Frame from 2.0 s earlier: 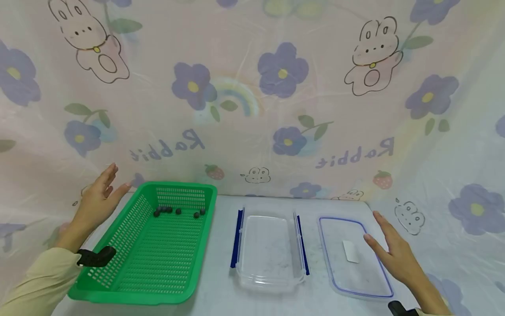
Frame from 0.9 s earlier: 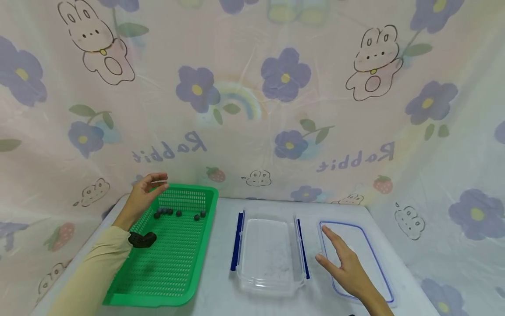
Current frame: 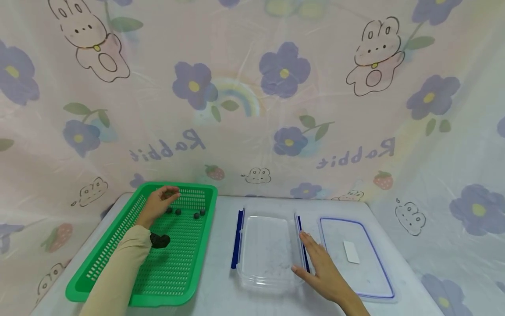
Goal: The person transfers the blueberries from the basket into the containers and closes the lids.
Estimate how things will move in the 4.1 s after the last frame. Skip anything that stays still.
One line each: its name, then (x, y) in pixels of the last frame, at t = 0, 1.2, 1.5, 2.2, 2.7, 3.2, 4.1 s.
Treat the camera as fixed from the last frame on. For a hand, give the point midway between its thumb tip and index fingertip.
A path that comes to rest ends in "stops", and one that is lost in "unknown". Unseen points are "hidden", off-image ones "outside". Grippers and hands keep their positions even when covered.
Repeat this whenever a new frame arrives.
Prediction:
blueberry: (196, 216) (196, 216) (196, 215) (196, 214) (192, 206) (192, 201) (201, 195)
left hand: (180, 194) (196, 212) (197, 214) (195, 212) (192, 204) (191, 200) (200, 194)

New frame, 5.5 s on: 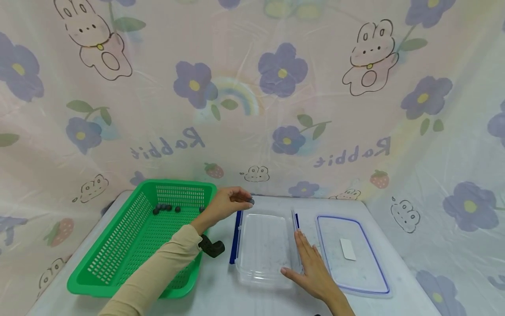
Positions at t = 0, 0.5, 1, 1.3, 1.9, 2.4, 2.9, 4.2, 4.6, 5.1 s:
blueberry: (252, 202) (266, 201) (274, 200) (277, 203) (279, 214) (280, 222) (280, 234) stops
left hand: (253, 204) (268, 204) (277, 201) (280, 205) (282, 217) (283, 225) (283, 236) (289, 215) (292, 207) (279, 198)

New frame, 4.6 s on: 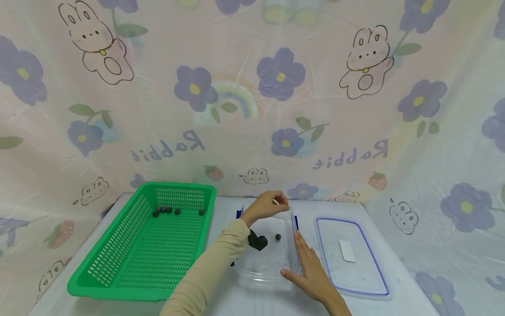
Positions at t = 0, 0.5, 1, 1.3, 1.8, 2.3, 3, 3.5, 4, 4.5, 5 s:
blueberry: (201, 212) (201, 212) (201, 212) (201, 212) (201, 212) (201, 212) (201, 212) (202, 212) (203, 214) (202, 210) (199, 202)
left hand: (290, 208) (277, 200) (245, 189) (227, 180) (201, 175) (200, 193) (201, 209) (202, 212) (205, 215) (202, 213) (200, 203)

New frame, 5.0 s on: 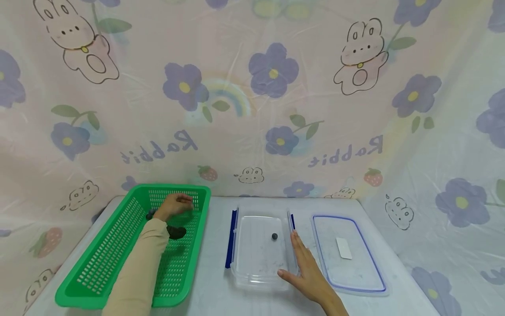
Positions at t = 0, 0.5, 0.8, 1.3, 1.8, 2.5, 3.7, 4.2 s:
blueberry: (192, 204) (191, 197) (192, 194) (199, 189) (215, 188) (246, 197) (281, 205) (279, 209)
left hand: (193, 204) (192, 197) (193, 193) (199, 190) (216, 189) (248, 198) (283, 206) (281, 211)

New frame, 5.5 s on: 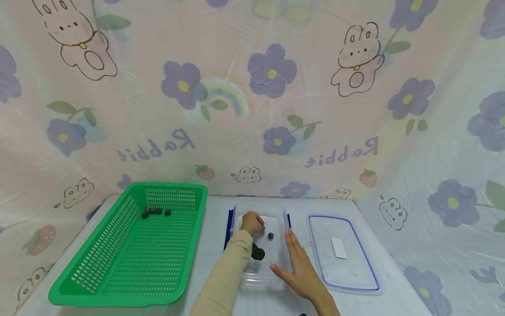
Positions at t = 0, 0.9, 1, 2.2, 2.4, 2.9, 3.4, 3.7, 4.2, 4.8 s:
left hand: (266, 231) (268, 218) (270, 215) (272, 210) (269, 212) (249, 202) (206, 180) (186, 170) (169, 170) (163, 180)

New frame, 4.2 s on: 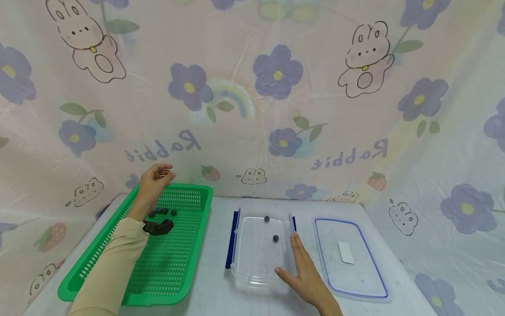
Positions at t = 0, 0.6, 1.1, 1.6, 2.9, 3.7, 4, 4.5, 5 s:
blueberry: (174, 212) (174, 212) (174, 212) (174, 212) (175, 213) (175, 199) (176, 191) (180, 184) (187, 181)
left hand: (174, 171) (170, 181) (171, 192) (171, 204) (174, 215) (175, 198) (176, 191) (179, 185) (188, 181)

